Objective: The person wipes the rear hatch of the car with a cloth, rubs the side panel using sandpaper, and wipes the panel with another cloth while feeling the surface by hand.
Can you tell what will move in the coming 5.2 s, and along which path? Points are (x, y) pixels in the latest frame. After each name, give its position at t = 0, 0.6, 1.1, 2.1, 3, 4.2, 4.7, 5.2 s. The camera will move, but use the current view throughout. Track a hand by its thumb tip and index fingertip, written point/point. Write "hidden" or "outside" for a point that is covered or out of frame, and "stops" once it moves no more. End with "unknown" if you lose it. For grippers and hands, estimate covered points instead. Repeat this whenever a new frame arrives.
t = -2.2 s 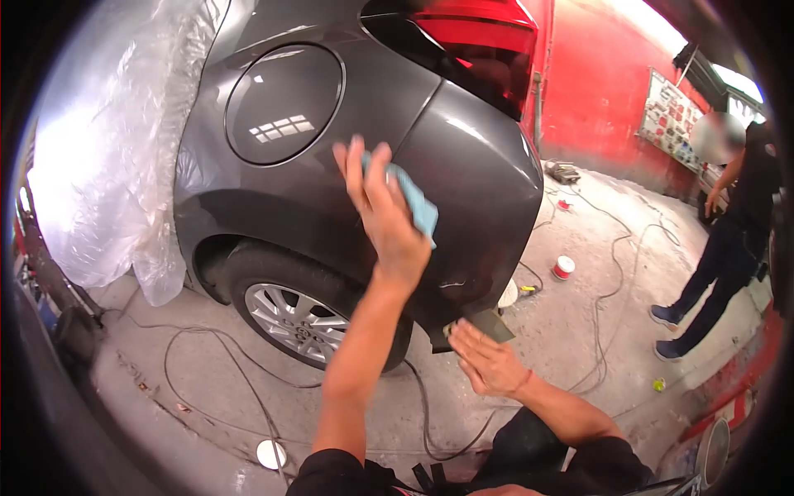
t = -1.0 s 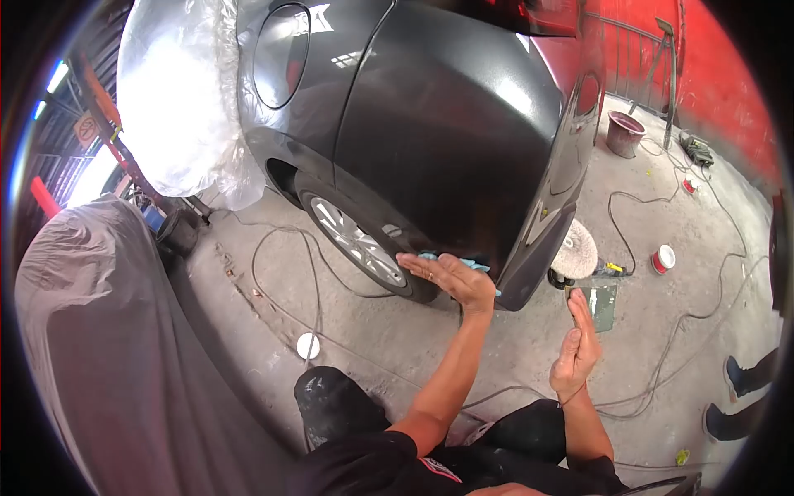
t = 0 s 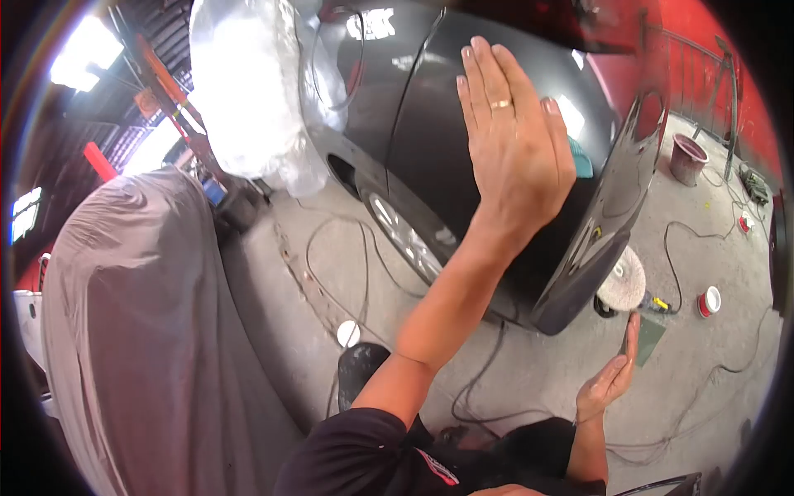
blue cloth: (579, 159) (496, 292) (404, 211) (528, 153) (491, 433) hidden (765, 293) (749, 237)
dark green sandpaper sheet: (646, 339) (650, 351) (655, 351) (674, 377) (633, 403) hidden hidden hidden
left hand: (551, 106)/(498, 53) (486, 285)/(452, 273) (377, 166)/(351, 164) (599, 132)/(577, 68) (530, 384)/(537, 386) (726, 346)/(689, 337) (760, 245)/(746, 269) unknown
right hand: (625, 356)/(631, 322) (627, 367)/(636, 330) (632, 368)/(643, 331) (643, 387)/(657, 350) (642, 415)/(642, 401) unknown

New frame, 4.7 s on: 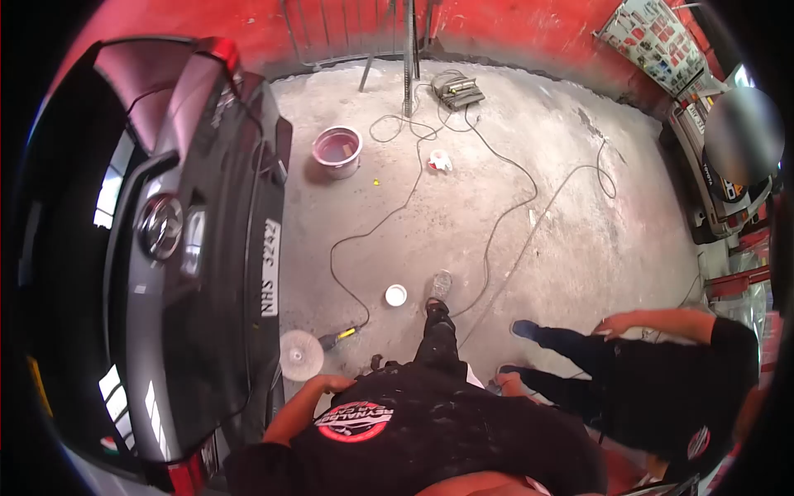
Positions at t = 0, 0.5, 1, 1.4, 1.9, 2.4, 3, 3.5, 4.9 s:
blue cloth: (449, 290) (440, 192) (336, 152) (336, 152) (336, 152) (336, 152) (336, 152) (336, 152) hidden
grey extension cord reel: (457, 91) (457, 91) (457, 91) (457, 91) (457, 91) (457, 91) (457, 91) (457, 91) (468, 157)
left hand: (356, 385)/(356, 389) (355, 101)/(354, 100) (371, 22)/(372, 21) outside outside outside outside (454, 121)/(447, 124) (434, 207)/(425, 206)
right hand: (494, 376)/(499, 378) (437, 150)/(439, 146) (417, 116)/(420, 117) outside outside outside outside (493, 82)/(493, 86) (476, 173)/(478, 175)

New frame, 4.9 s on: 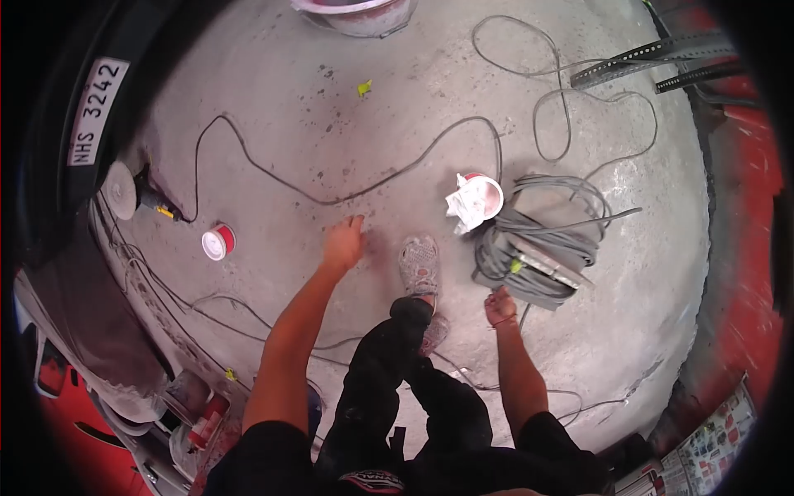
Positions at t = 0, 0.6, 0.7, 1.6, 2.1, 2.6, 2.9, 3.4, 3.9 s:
grey extension cord reel: (536, 252) (490, 265) (490, 265) (354, 242) (274, 269) stops
red and white compound tub with white rag: (475, 201) (364, 235) (335, 254) (177, 331) (162, 380) (105, 390) (76, 401) hidden hidden
left hand: (363, 239)/(359, 218) (375, 252)/(386, 225) (350, 271)/(355, 240) (189, 338)/(170, 321) (162, 379)/(150, 373) (105, 410)/(87, 379) unknown
right hand: (503, 283)/(499, 288) (476, 323)/(469, 318) (471, 319)/(464, 315) (334, 256)/(324, 249) (288, 367)/(312, 362) (85, 383)/(101, 373) (67, 399)/(70, 386) unknown

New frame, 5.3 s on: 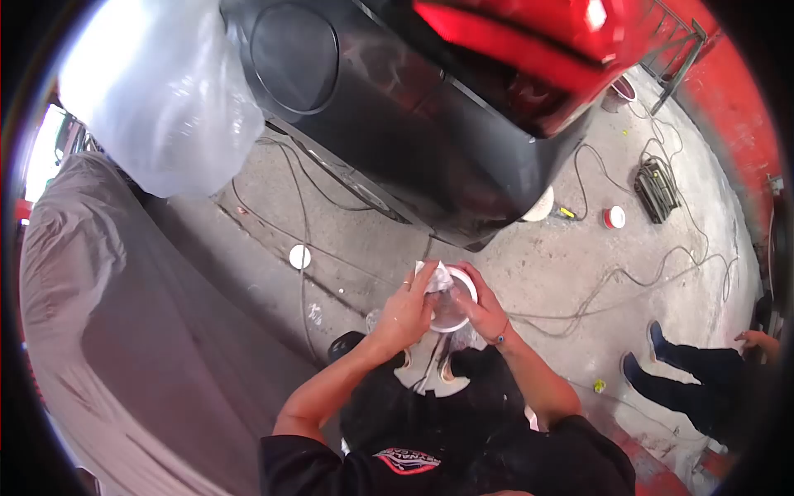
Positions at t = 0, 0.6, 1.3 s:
red and white compound tub with white rag: (447, 298) (455, 288) (520, 263)
left hand: (440, 299)/(429, 262) (446, 312)/(458, 257) (521, 279)/(519, 241)
right hand: (453, 294)/(453, 264) (460, 274)/(456, 261) (555, 279)/(554, 286)

